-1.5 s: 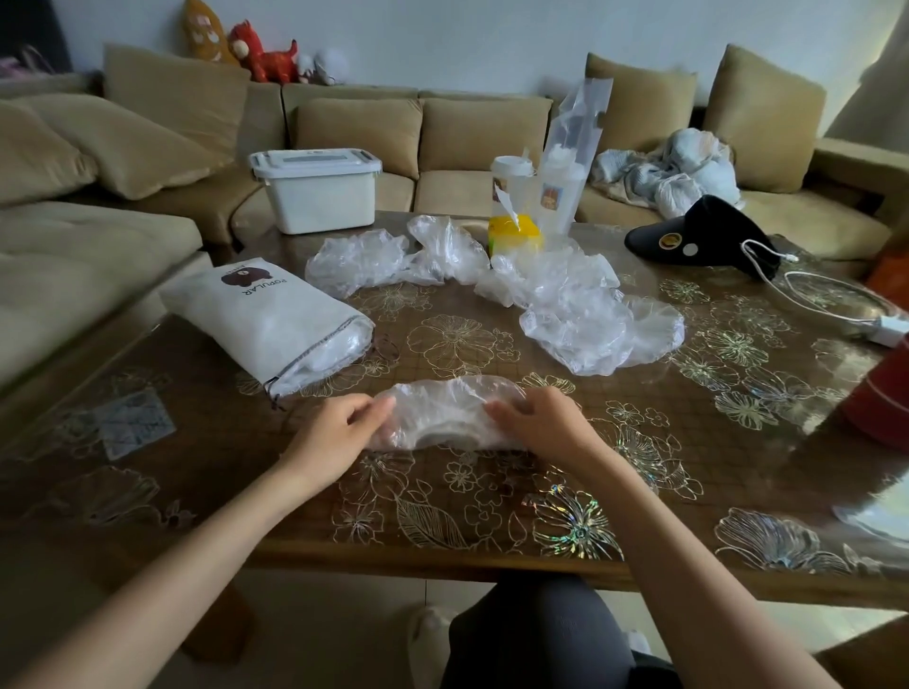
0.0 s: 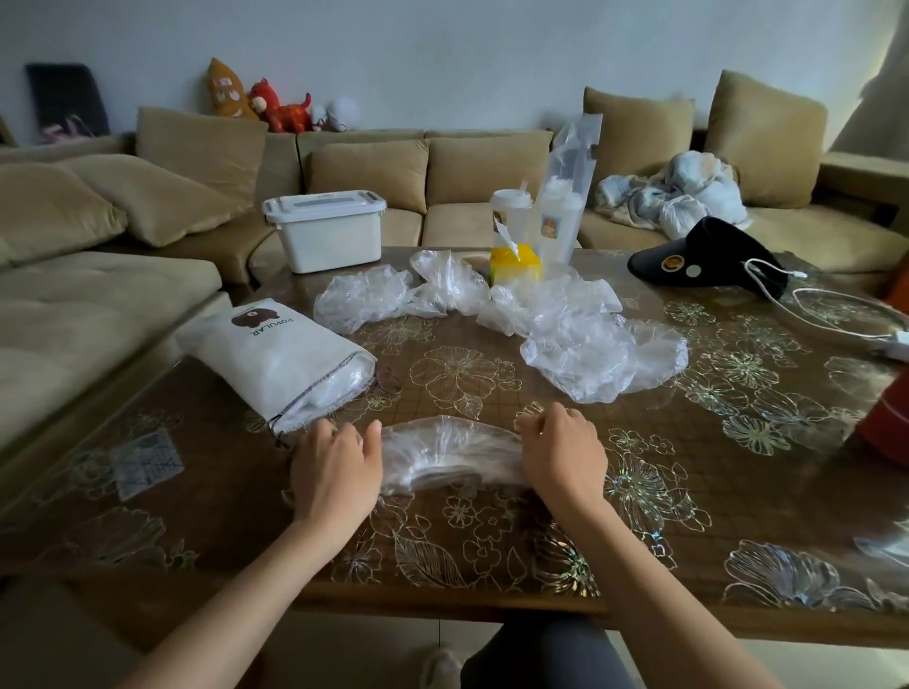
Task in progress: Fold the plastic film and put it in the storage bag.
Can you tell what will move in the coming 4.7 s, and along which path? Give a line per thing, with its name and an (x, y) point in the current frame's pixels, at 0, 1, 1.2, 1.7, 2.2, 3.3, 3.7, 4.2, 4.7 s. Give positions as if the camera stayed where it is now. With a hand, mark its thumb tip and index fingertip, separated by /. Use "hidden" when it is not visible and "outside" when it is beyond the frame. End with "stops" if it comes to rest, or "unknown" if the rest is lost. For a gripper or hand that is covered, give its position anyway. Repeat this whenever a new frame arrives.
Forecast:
clear plastic film cover: (452, 453) (445, 445) (443, 428) (465, 440) (410, 350) (488, 439) (494, 425) (503, 427) (503, 415)
left hand: (373, 417)/(355, 444) (401, 433)/(376, 452) (400, 405)/(388, 403) (439, 363)/(456, 338) (395, 283)/(389, 261) (458, 512)/(478, 482) (479, 471)/(475, 475) (493, 439)/(462, 475) (491, 435)/(481, 406)
right hand: (530, 408)/(544, 417) (501, 433)/(514, 420) (526, 426)/(520, 398) (424, 407)/(421, 381) (456, 462)/(457, 462) (510, 489)/(483, 453) (492, 460)/(515, 493) (538, 446)/(530, 432) (508, 456)/(493, 445)

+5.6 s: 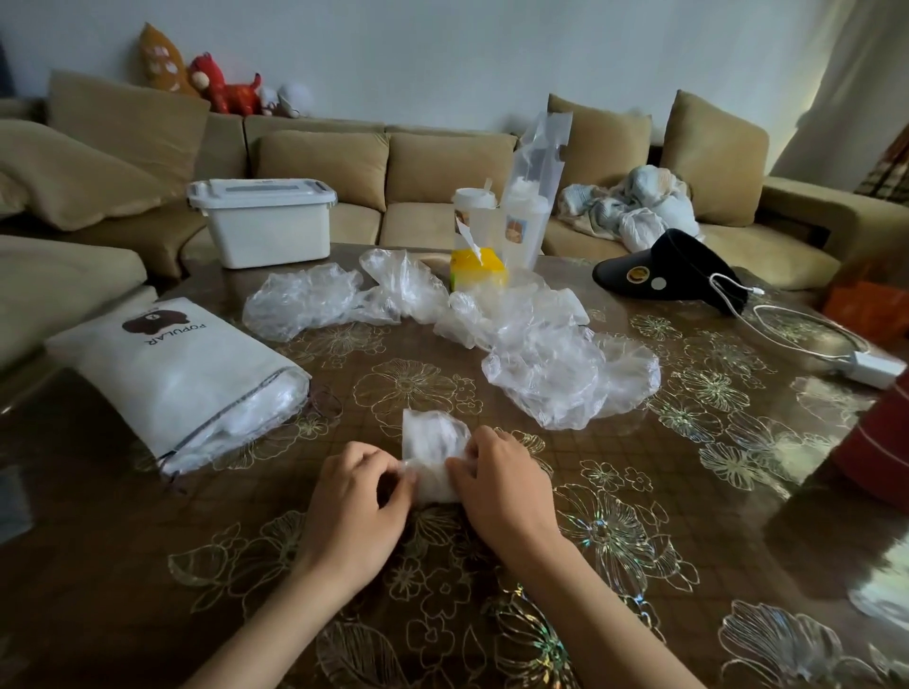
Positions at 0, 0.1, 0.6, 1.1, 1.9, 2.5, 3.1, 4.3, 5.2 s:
clear plastic film cover: (433, 455) (432, 460) (420, 437) (383, 441) (254, 488) (246, 440) hidden hidden hidden
clear plastic film cover: hidden hidden hidden hidden hidden hidden hidden (516, 357) (459, 448)
white drawstring storage bag with bear print: (185, 381) (185, 381) (185, 381) (185, 381) (185, 381) (159, 359) (136, 353) (163, 374) (163, 374)
left hand: (409, 460)/(403, 468) (409, 463)/(400, 476) (372, 442)/(386, 456) (379, 423)/(405, 437) (232, 438)/(255, 481) (198, 406)/(195, 371) (199, 407)/(205, 366) (407, 414)/(395, 393) (389, 425)/(377, 362)
right hand: (452, 444)/(467, 448) (458, 442)/(468, 433) (435, 454)/(421, 426) (396, 431)/(394, 452) (248, 464)/(243, 472) (254, 425)/(270, 423) (254, 327)/(196, 350) (496, 350)/(493, 330) (561, 346)/(578, 326)

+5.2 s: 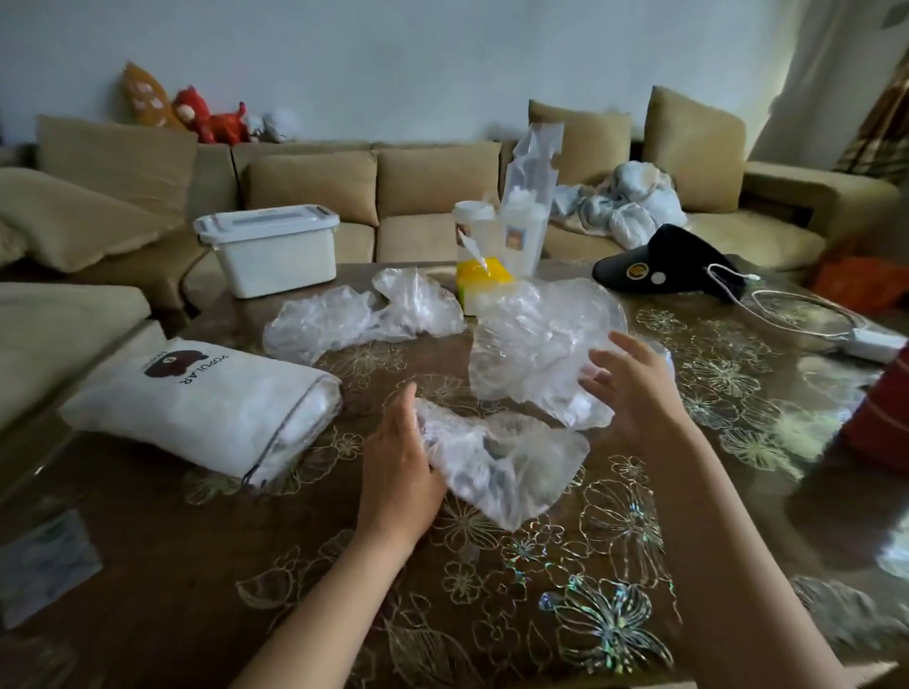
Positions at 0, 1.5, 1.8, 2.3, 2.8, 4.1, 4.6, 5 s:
clear plastic film cover: (500, 459) (425, 546) (409, 539) (401, 546) (402, 529) (402, 548) (409, 526) (411, 526)
clear plastic film cover: (537, 369) (606, 479) stops
left hand: (431, 443)/(415, 384) (374, 461)/(386, 486) (352, 445)/(355, 452) (382, 475)/(381, 424) (411, 516)/(396, 446) (334, 590)/(343, 586) (327, 498)/(342, 546) (332, 500)/(328, 536)
right hand: (589, 353)/(601, 332) (475, 463)/(477, 459) (463, 465)/(478, 472) (452, 465)/(422, 425) (410, 536)/(414, 462) (440, 610)/(440, 548) (467, 486)/(481, 514) (484, 464)/(501, 473)

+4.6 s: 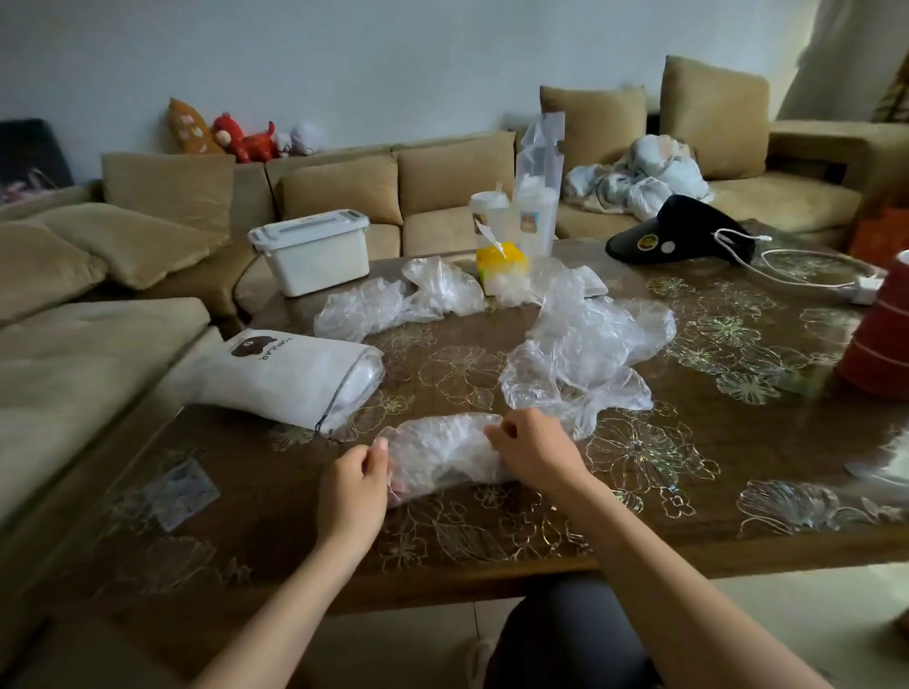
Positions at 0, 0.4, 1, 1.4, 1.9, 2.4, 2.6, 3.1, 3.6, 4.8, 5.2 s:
clear plastic film cover: (443, 453) (445, 456) (428, 457) (428, 450) (412, 454) (429, 465) (434, 444) (434, 446) (434, 449) (439, 436) (435, 446)
left hand: (380, 433)/(393, 468) (383, 437)/(382, 464) (426, 442)/(415, 409) (429, 453)/(406, 408) (410, 407)/(391, 389) (433, 447)/(434, 444) (436, 415)/(431, 414) (413, 435)/(422, 436) (420, 506)/(447, 434) (412, 454)/(404, 430) (403, 450)/(409, 424)
right hand: (487, 422)/(500, 445) (501, 407)/(516, 415) (427, 460)/(436, 423) (436, 468)/(443, 411) (428, 440)/(436, 409) (511, 394)/(497, 386) (527, 383)/(511, 372) (484, 479)/(456, 396) (455, 474)/(444, 470) (472, 425)/(468, 400) (447, 476)/(420, 448)

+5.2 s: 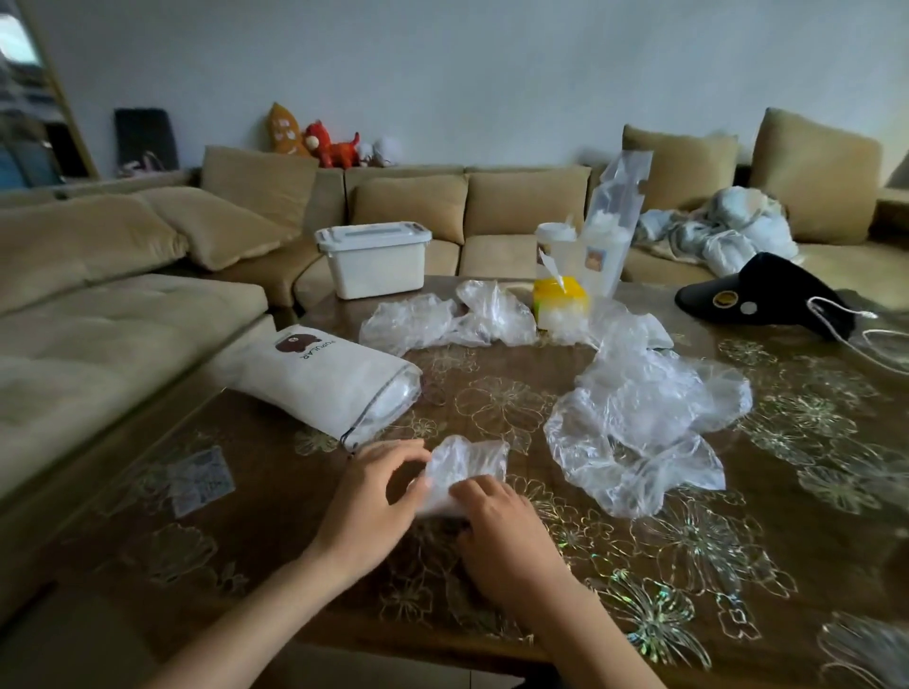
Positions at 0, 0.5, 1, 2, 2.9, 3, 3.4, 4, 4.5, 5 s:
clear plastic film cover: (460, 470) (453, 484) (454, 488) (426, 403) (349, 397) hidden hidden hidden hidden hidden
clear plastic film cover: (628, 463) (628, 463) (628, 463) (628, 463) (628, 463) (628, 463) (628, 463) (628, 463) (568, 407) (538, 464)
white drawstring storage bag with bear print: (324, 382) (324, 382) (324, 382) (318, 367) (321, 362) (323, 361) (321, 374) (309, 379) (335, 385) (335, 385)
left hand: (426, 468)/(437, 441) (429, 483)/(438, 472) (438, 465)/(427, 477) (370, 397)/(365, 356) (339, 369)/(357, 354) (336, 372)/(354, 357) (361, 424)/(360, 388) (416, 433)/(402, 387) (551, 449)/(517, 381) (489, 417)/(507, 419)
right hand: (468, 506)/(444, 469) (485, 490)/(465, 479) (486, 469)/(485, 487) (443, 406)/(455, 394) (365, 403)/(340, 391) (368, 389)/(329, 388) (382, 370)/(325, 393) (514, 418)/(514, 388) (585, 414)/(574, 425) (581, 403)/(565, 428)

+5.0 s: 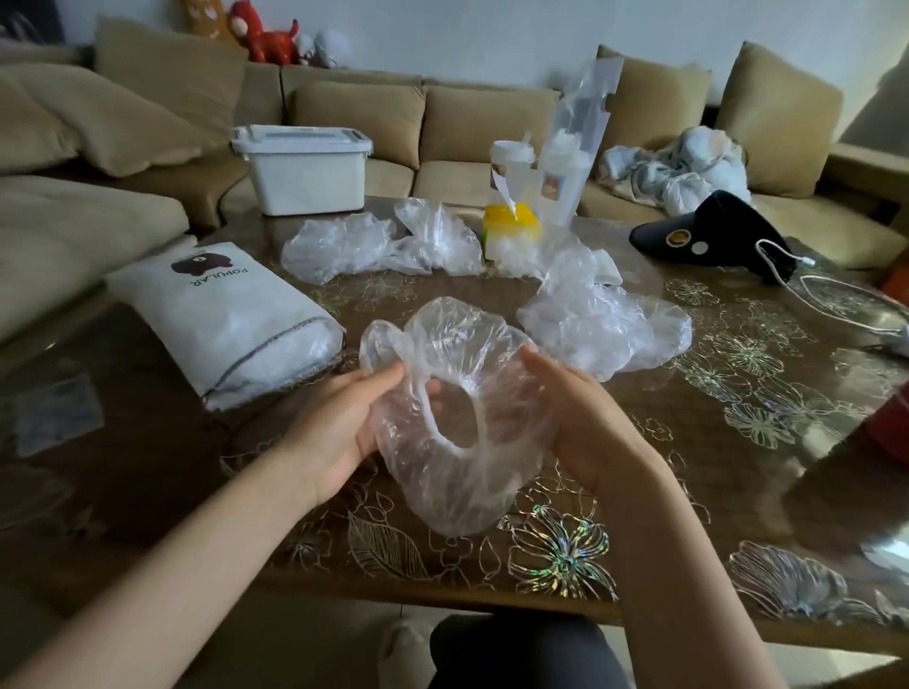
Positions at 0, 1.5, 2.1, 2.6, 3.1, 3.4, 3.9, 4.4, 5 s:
clear plastic film cover: (457, 415) (440, 458) (440, 427) (433, 446) (431, 438) (426, 433) (448, 434) (445, 434) (427, 436)
left hand: (406, 362)/(428, 365) (430, 506)/(441, 429) (369, 436)/(400, 418) (353, 438)/(364, 459) (359, 395)/(344, 433) (353, 383)/(341, 396) (458, 412)/(454, 370) (459, 430)/(446, 379) (376, 418)/(375, 416)
right hand: (511, 348)/(491, 376) (457, 429)/(462, 395) (497, 442)/(487, 439) (497, 435)/(522, 465) (523, 397)/(535, 407) (519, 397)/(533, 397) (463, 427)/(471, 382) (460, 443)/(481, 391) (458, 445)/(482, 384)

